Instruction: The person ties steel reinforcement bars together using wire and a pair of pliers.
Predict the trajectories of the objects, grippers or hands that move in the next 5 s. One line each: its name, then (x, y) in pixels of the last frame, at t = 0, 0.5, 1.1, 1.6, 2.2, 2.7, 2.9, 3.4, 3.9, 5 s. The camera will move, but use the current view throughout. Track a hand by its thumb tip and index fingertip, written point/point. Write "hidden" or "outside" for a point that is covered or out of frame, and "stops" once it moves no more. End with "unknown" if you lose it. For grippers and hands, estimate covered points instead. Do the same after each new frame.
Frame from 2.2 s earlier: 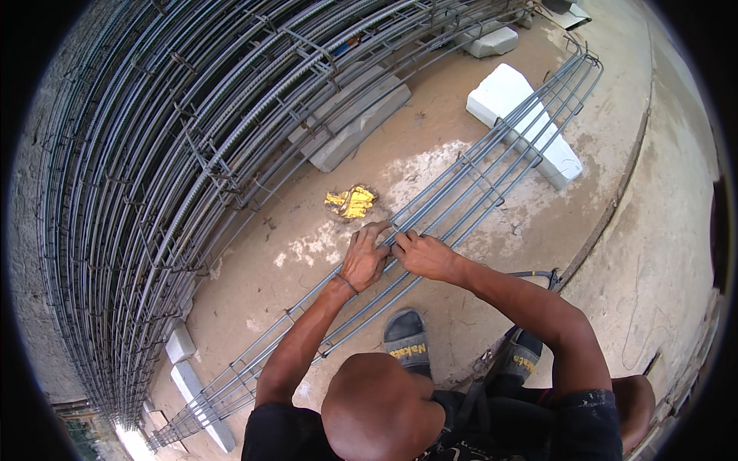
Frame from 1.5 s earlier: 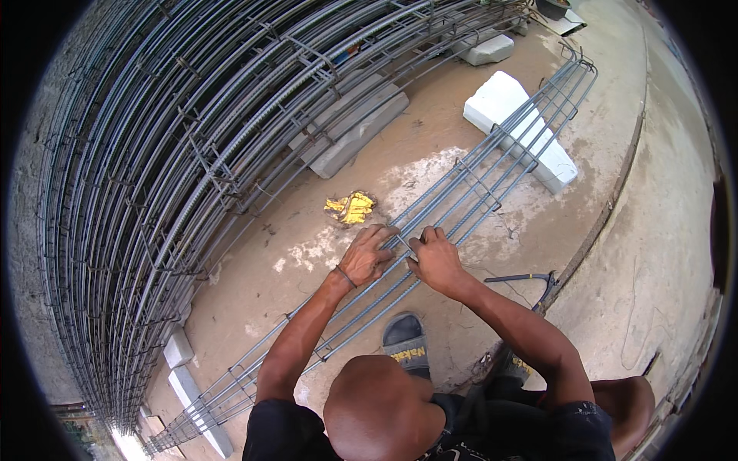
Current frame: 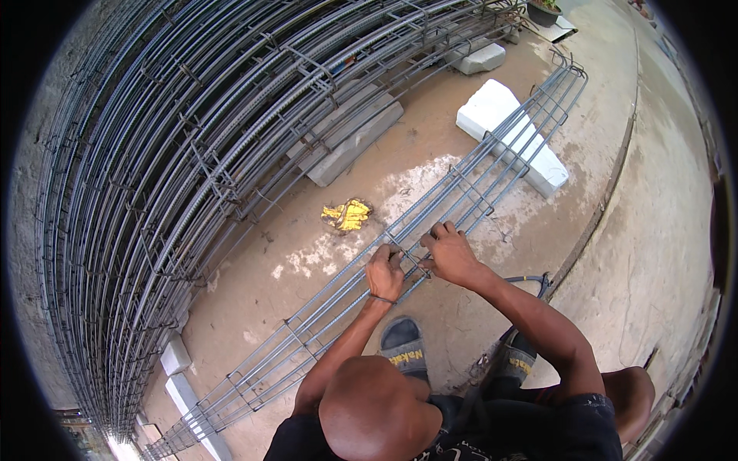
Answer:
long-handled black pliers: (533, 282) (533, 282) (533, 282) (533, 282) (533, 282) (533, 282) (533, 282) (533, 282) (515, 278) (446, 254)
thin tie wire: (412, 256) (414, 259) (399, 260) (400, 254) (447, 303) (472, 271) (410, 255) (488, 273) (460, 281) hidden
left hand: (398, 256)/(397, 251) (403, 271)/(410, 261) (401, 263)/(398, 262) (396, 246)/(396, 240) (410, 290)/(406, 279) (425, 236)/(416, 241) (391, 239)/(381, 249) (438, 266)/(427, 277) (412, 255)/(408, 243) (449, 228)/(457, 223)
right hand: (424, 262)/(426, 250) (423, 272)/(425, 264) (396, 252)/(398, 258) (406, 259)/(412, 253) (409, 254)/(416, 249) (418, 236)/(435, 231) (424, 278)/(428, 268) (501, 272)/(505, 291) (524, 279)/(517, 273) (487, 288)/(482, 268)

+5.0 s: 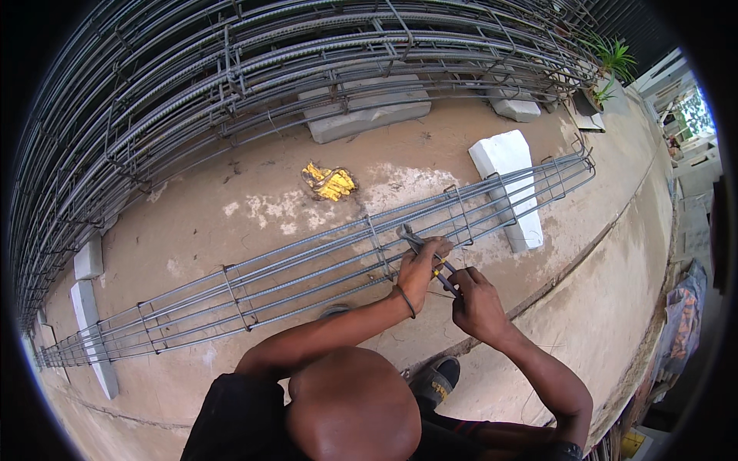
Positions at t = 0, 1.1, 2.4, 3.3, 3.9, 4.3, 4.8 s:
long-handled black pliers: (439, 267) (423, 262) (428, 261) (420, 276) (423, 267) (425, 255) (426, 276)
thin tie wire: hidden hidden hidden (509, 345) (547, 302) (516, 315) (482, 355)
left hand: (437, 241)/(444, 240) (396, 256)/(414, 256) (416, 253)/(415, 238) (414, 272)/(426, 248) (416, 235)/(424, 248) (410, 236)/(424, 233) (421, 249)/(420, 251)
right hand: (449, 310)/(450, 291) (440, 302)/(441, 265) (438, 299)/(431, 265) (433, 312)/(434, 307) (451, 278)/(443, 242) (452, 249)/(460, 244) (434, 297)/(438, 305)

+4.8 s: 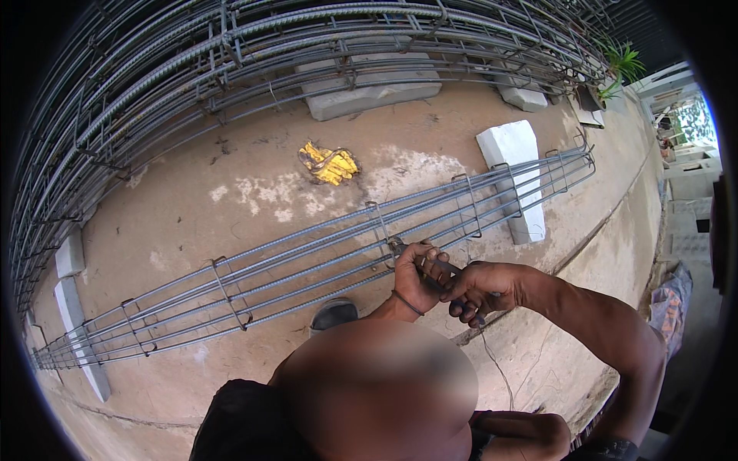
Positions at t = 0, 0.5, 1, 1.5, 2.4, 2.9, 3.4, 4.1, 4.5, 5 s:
long-handled black pliers: (438, 274) (437, 254) (437, 281) (448, 279) (472, 305) stops
thin tie wire: (491, 355) (560, 278) (518, 342) (522, 335) (534, 324) (442, 233) (405, 221) (405, 211) (381, 220) (369, 208)
left hand: (428, 241)/(427, 243) (413, 222)/(434, 229) (415, 234)/(408, 253) (435, 247)/(443, 244) (422, 263)/(423, 251) (369, 199)/(367, 197) (370, 198)/(361, 197) (365, 177)/(365, 191) (366, 178)/(365, 185) (353, 185)/(354, 176)
right hand: (445, 296)/(448, 303) (467, 274)/(468, 250) (436, 305)/(438, 311) (463, 301)/(467, 261) (544, 323)/(542, 322) (465, 248)/(460, 247) (439, 232)/(431, 231) (450, 218)/(449, 224) (394, 228)/(388, 226) (372, 218)/(385, 222)

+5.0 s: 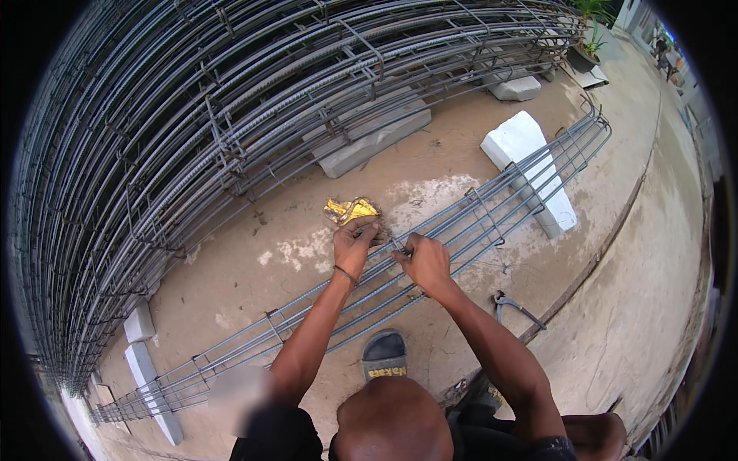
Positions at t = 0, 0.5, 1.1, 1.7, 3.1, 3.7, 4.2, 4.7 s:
thin tie wire: (394, 244) (390, 243) (389, 244) (387, 242) (382, 229) (382, 219) (371, 209) (389, 237)
left hand: (376, 228)/(375, 219) (382, 245)/(385, 235) (384, 260)/(382, 246) (382, 255)/(385, 246) (378, 229)/(381, 221) (385, 232)/(383, 212) (389, 227)/(390, 220) (381, 223)/(379, 225)
right hand: (399, 253)/(412, 253) (397, 248)/(405, 249) (399, 244)/(402, 242) (397, 246)/(399, 243) (390, 246)/(391, 238) (394, 221)/(394, 218) (376, 204)/(373, 200) (401, 233)/(403, 231)

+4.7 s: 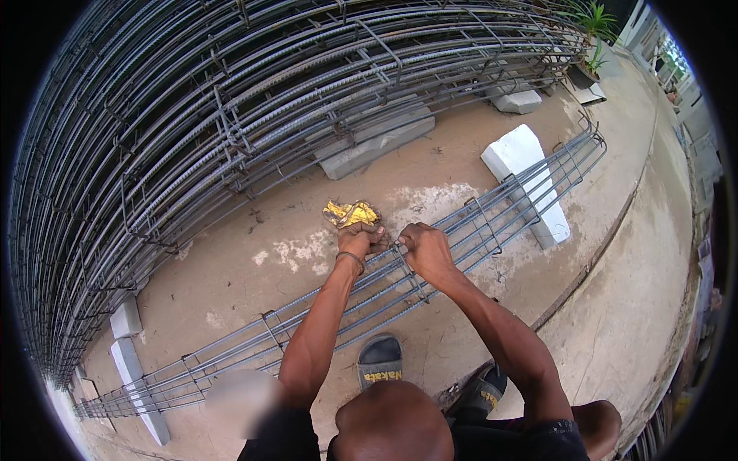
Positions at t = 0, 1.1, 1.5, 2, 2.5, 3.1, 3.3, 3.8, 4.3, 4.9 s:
long-handled black pliers: hidden (505, 326) (508, 327) (517, 262) (375, 197) (389, 189) (394, 180) (379, 187) (378, 200) (410, 198)
thin tie wire: (390, 242) (366, 206) (375, 214) (386, 220) (350, 225) (373, 226) (372, 227) (369, 223) (391, 245) (391, 245)
left hand: (381, 228)/(379, 230) (377, 228)/(379, 227) (390, 242)/(386, 231) (401, 235)/(388, 234) (387, 248)/(394, 230) (395, 238)/(395, 226) (390, 243)/(391, 228) (395, 239)/(391, 218) (418, 208)/(418, 199) (439, 202)/(425, 192)
right hand: (402, 239)/(404, 237) (479, 337)/(497, 310) (500, 335)/(502, 323) (516, 274)/(512, 263) (403, 219)/(396, 209) (404, 207)/(396, 205) (399, 197)/(384, 204) (387, 182)/(375, 190) (398, 188)/(386, 190) (461, 178)/(436, 165)

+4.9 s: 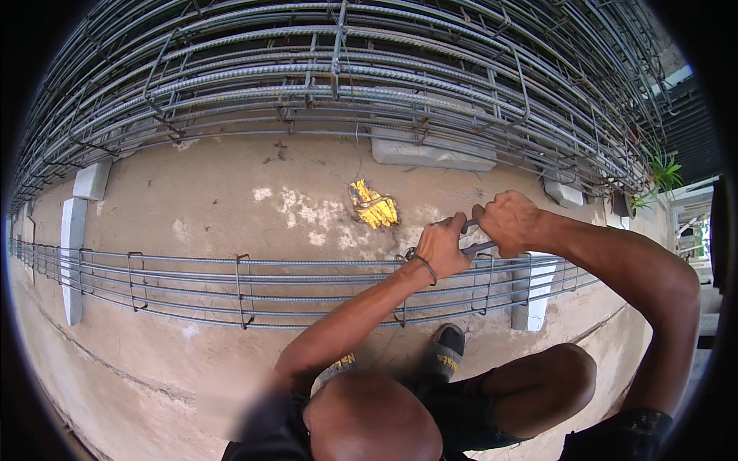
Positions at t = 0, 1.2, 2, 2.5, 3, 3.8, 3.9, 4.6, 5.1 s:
long-handled black pliers: (464, 239) (455, 284) (456, 251) (473, 255) (458, 244) (462, 280) (464, 279) (459, 256) (469, 259)
left hand: (465, 244)/(459, 228) (456, 292)/(473, 271) (481, 261)/(476, 239) (475, 263)/(467, 257) (474, 264)/(471, 250) (463, 287)/(468, 256) (460, 287)/(468, 253) (462, 263)/(460, 236) (465, 264)/(463, 247)
right hand: (499, 238)/(485, 212) (484, 285)/(489, 273) (503, 263)/(500, 246) (504, 258)/(500, 244) (497, 237)/(488, 220) (489, 313)/(485, 290) (484, 309)/(481, 281) (495, 264)/(474, 239) (500, 274)/(481, 240)

